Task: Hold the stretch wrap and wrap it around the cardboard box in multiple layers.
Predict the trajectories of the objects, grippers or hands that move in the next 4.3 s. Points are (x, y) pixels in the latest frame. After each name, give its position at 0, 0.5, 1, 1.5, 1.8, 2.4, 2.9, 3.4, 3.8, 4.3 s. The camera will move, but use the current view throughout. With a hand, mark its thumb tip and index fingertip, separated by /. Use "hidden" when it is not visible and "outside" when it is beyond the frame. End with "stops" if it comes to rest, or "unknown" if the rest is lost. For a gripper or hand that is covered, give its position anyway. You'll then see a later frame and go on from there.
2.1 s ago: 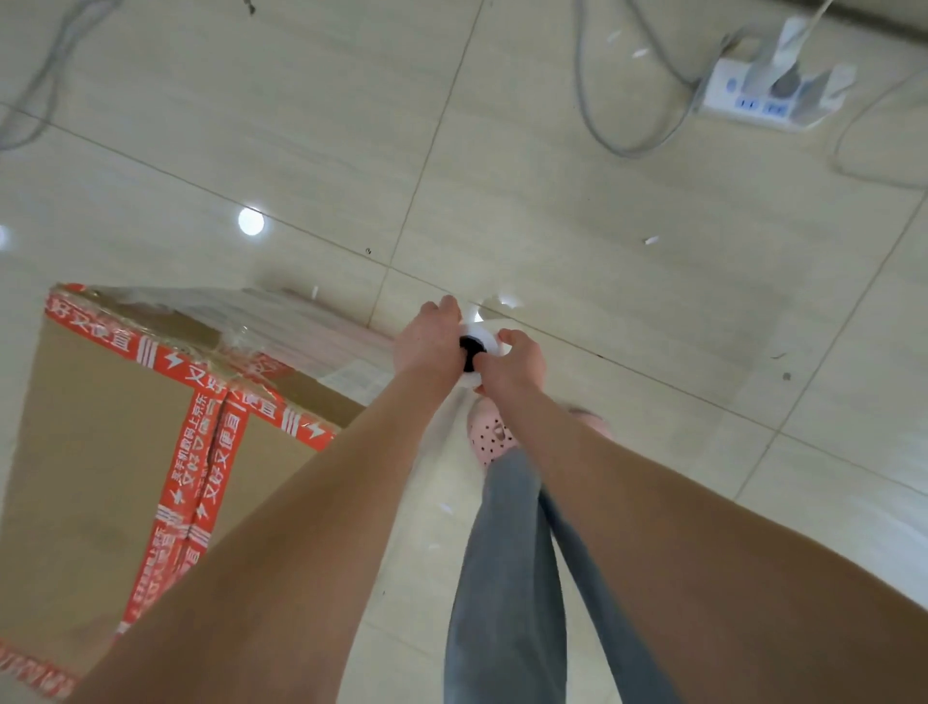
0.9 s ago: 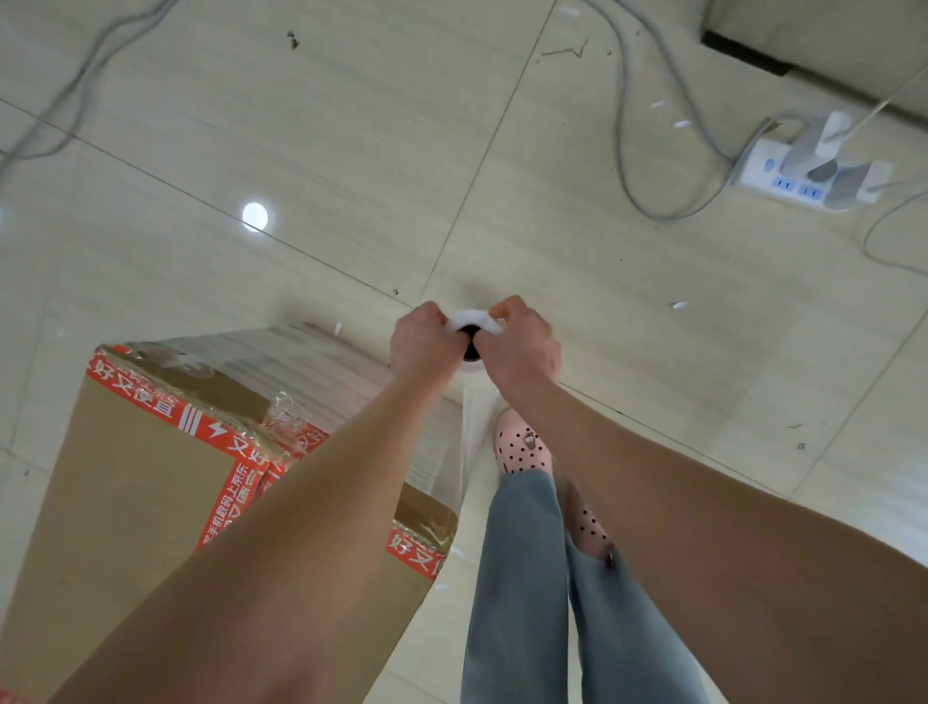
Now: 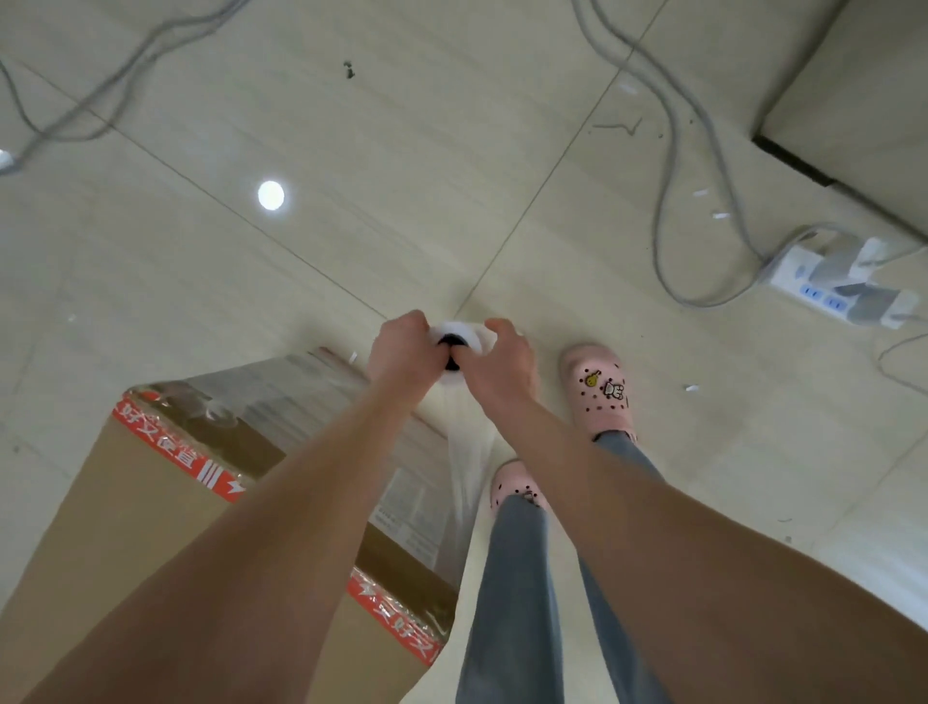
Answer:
roll of stretch wrap: (455, 351) (399, 314) (335, 285) (339, 267) (289, 242) (252, 241) (187, 243) (176, 232) (117, 233) (107, 214)
left hand: (434, 339)/(424, 343) (385, 304)/(392, 287) (325, 294)/(318, 298) (323, 273)/(319, 258) (282, 255)/(280, 268) (236, 242)/(238, 238) (188, 248)/(183, 263) (166, 244)/(178, 241) (123, 241)/(140, 258) (94, 232)/(104, 229)
right hand: (460, 343)/(487, 314) (403, 310)/(414, 298) (344, 277)/(347, 260) (336, 268)/(331, 275) (278, 235)/(312, 218) (242, 222)/(247, 211) (177, 239)/(207, 219) (167, 219)/(184, 208) (112, 227)/(136, 214) (105, 210)/(108, 220)

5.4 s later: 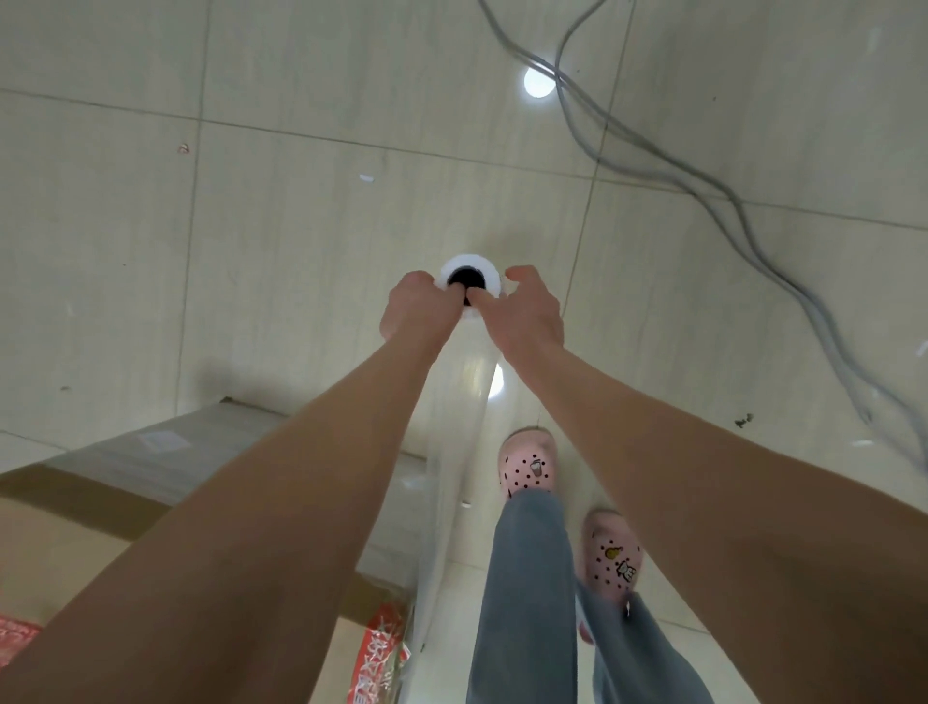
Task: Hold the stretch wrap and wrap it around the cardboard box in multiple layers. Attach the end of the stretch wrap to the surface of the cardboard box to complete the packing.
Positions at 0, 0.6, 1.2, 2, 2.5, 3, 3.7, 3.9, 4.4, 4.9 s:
roll of stretch wrap: (468, 284) (476, 254) (467, 236) (483, 250) (473, 255) (478, 261) (481, 282) (478, 291) (477, 299) (471, 299)
left hand: (454, 287)/(445, 302) (460, 250)/(453, 250) (418, 236)/(427, 269) (496, 348)/(451, 327) (457, 279)/(427, 245) (458, 278)/(453, 261) (464, 290)/(443, 265) (459, 306)/(450, 277) (462, 321)/(453, 300) (451, 337)/(433, 307)
right hand: (477, 284)/(507, 272) (488, 256)/(487, 240) (473, 222)/(478, 203) (518, 295)/(521, 221) (480, 273)/(444, 213) (495, 238)/(475, 223) (499, 285)/(510, 284) (493, 295)/(504, 277) (484, 312)/(501, 294) (484, 318)/(505, 302)

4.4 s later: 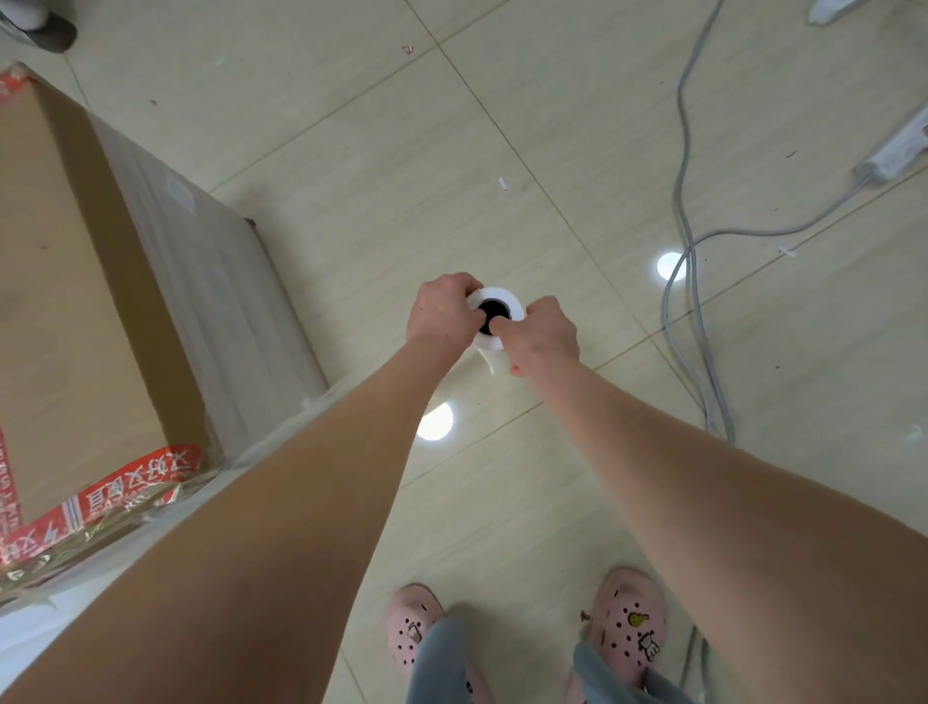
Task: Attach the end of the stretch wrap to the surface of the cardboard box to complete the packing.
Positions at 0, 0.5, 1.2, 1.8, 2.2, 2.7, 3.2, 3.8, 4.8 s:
roll of stretch wrap: (494, 321) (490, 318) (493, 311) (493, 311) (495, 325) (497, 342) (494, 353) (491, 374) (485, 410)
loose end of clear stretch film: hidden hidden hidden (344, 435) (342, 453) (338, 461) (342, 465) (338, 481) (326, 463)
left hand: (473, 310)/(480, 292) (454, 311)/(463, 283) (424, 373)/(417, 319) (431, 323)/(412, 261) (453, 334)/(439, 302) (438, 334)/(443, 328) (431, 330)/(438, 338) (453, 352)/(438, 324) (434, 350)/(439, 353)
right hand: (493, 319)/(516, 323) (489, 322)/(513, 331) (476, 356)/(505, 299) (449, 352)/(455, 270) (465, 338)/(454, 293) (438, 332)/(443, 322) (444, 331)/(444, 330) (447, 336)/(446, 333) (465, 343)/(456, 343)

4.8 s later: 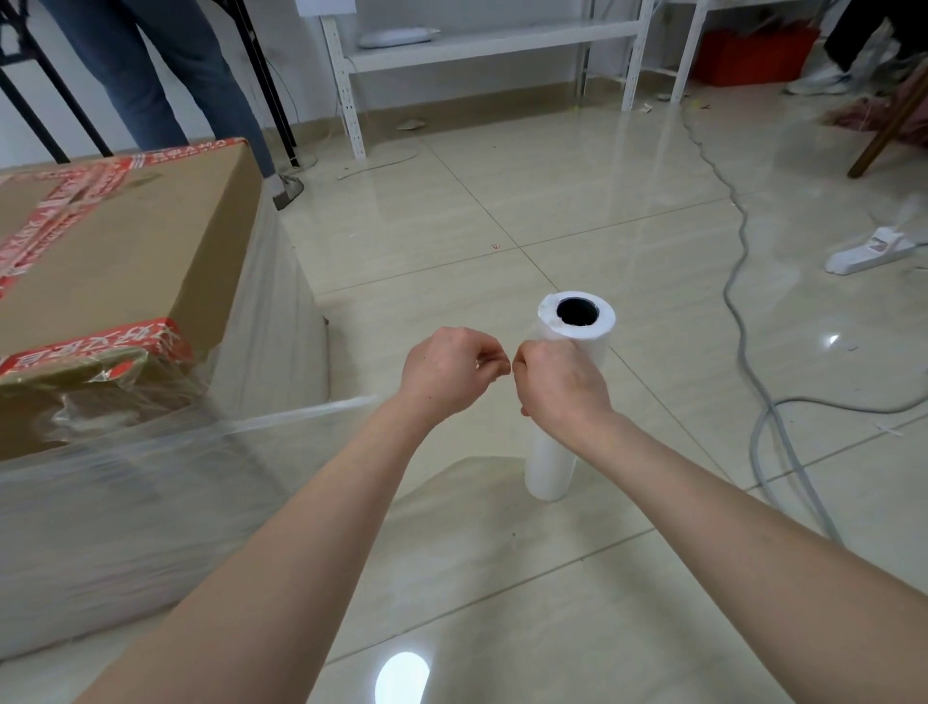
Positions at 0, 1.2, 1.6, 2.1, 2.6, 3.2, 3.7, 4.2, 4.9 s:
loose end of clear stretch film: (326, 443) (325, 450) (306, 460) (334, 460) (320, 453) (301, 475) (325, 468) (309, 474) (345, 466)
left hand: (500, 356)/(504, 368) (502, 404)/(504, 415) (473, 399)/(474, 410) (516, 432)/(514, 398) (510, 431)/(511, 442) (460, 422)/(474, 402) (509, 434)/(508, 442) (484, 442)/(481, 455) (524, 476)/(520, 448)
right hand: (536, 364)/(522, 372) (531, 382)/(526, 394) (530, 394)/(511, 400) (523, 400)/(515, 409) (531, 412)/(520, 426) (520, 424)/(520, 431) (524, 425)/(522, 441) (551, 425)/(541, 431) (533, 450)/(528, 453)

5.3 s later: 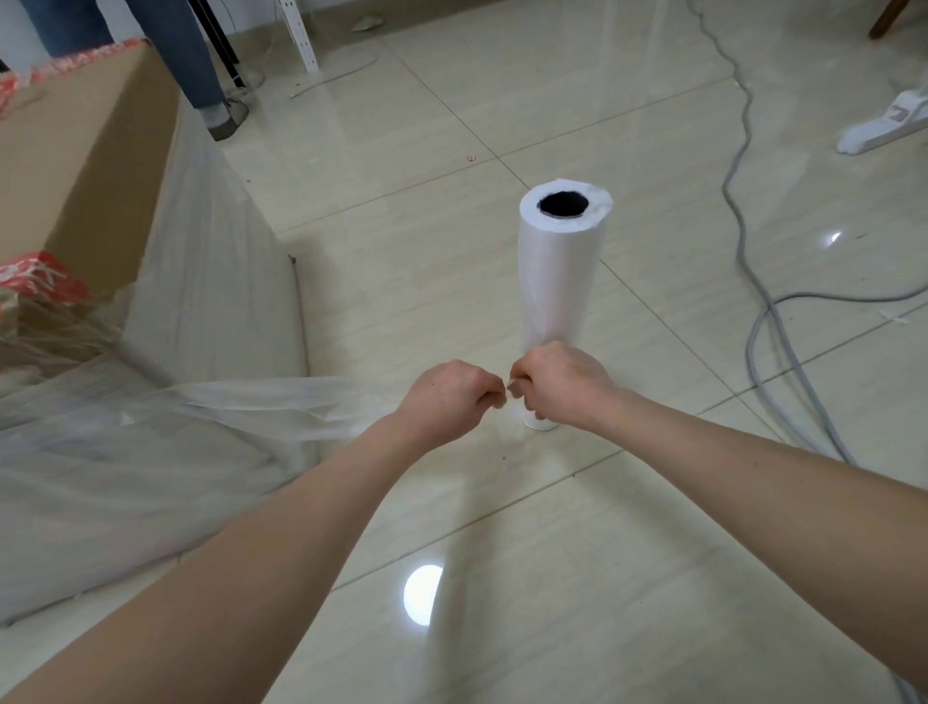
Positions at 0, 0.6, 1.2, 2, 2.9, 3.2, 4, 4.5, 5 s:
loose end of clear stretch film: (304, 406) (292, 407) (322, 394) (308, 412) (324, 416) (311, 421) (325, 425) (300, 431) (300, 431)
left hand: (491, 380)/(503, 389) (456, 398)/(463, 407) (508, 411)/(506, 410) (470, 423)/(475, 432) (503, 447)/(503, 456) (480, 443)/(478, 461) (503, 434)/(503, 451) (482, 419)/(473, 362) (491, 306)/(504, 322)
right hand: (514, 376)/(517, 391) (520, 403)/(491, 376) (509, 419)/(521, 407) (509, 426)/(480, 396) (534, 421)/(539, 430) (522, 457)/(481, 435) (523, 426)/(522, 433) (541, 413)/(544, 426) (588, 317)/(580, 333)

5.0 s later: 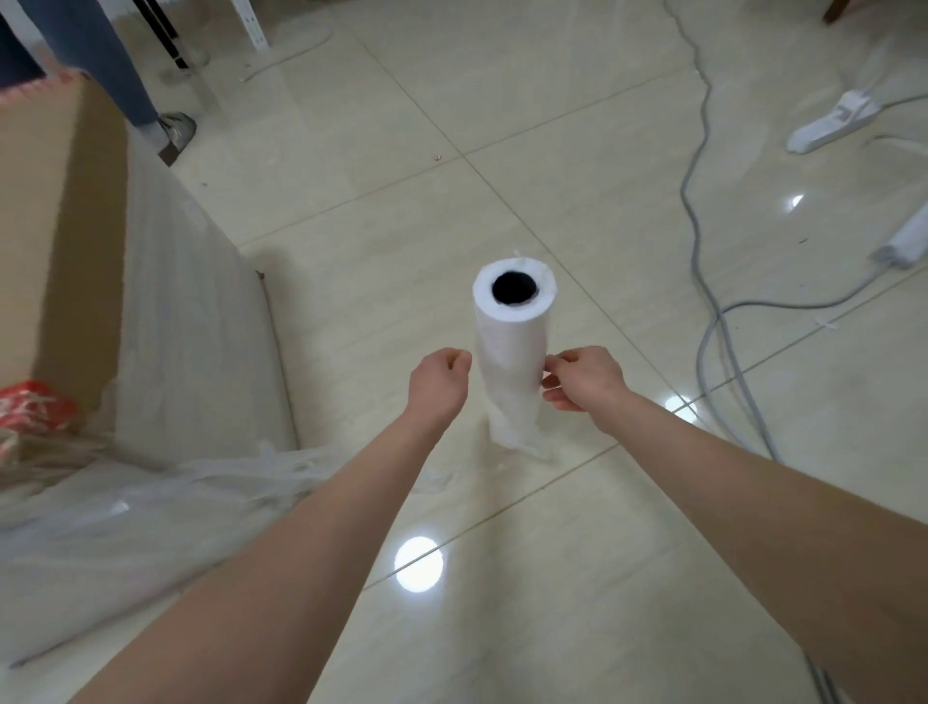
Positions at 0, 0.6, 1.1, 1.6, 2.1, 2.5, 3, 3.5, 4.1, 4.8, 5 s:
roll of stretch wrap: (513, 353) (521, 336) (514, 308) (476, 254) (489, 264) stops
loose end of clear stretch film: (283, 479) (283, 479) (283, 479) (283, 479) (283, 479) (283, 479) (283, 479) (304, 437) (328, 456) (296, 408) (325, 412)
left hand: (461, 354)/(473, 367) (491, 289)/(503, 293) (481, 200)/(488, 214) (444, 121)/(447, 132) (368, 137)/(356, 140) (313, 302)/(289, 298) (327, 414)/(306, 399) (296, 414)/(297, 407) (208, 504)/(171, 467) (156, 363)/(147, 365) (244, 390)/(220, 346)
right hand: (550, 359)/(543, 372) (535, 291)/(530, 288) (522, 208)/(507, 214) (476, 113)/(461, 121) (417, 96)/(422, 98) (304, 238)/(298, 239) (330, 384)/(318, 380) (276, 394)/(260, 395) (284, 457)/(229, 415) (239, 322)/(238, 330) (238, 318)/(239, 320)

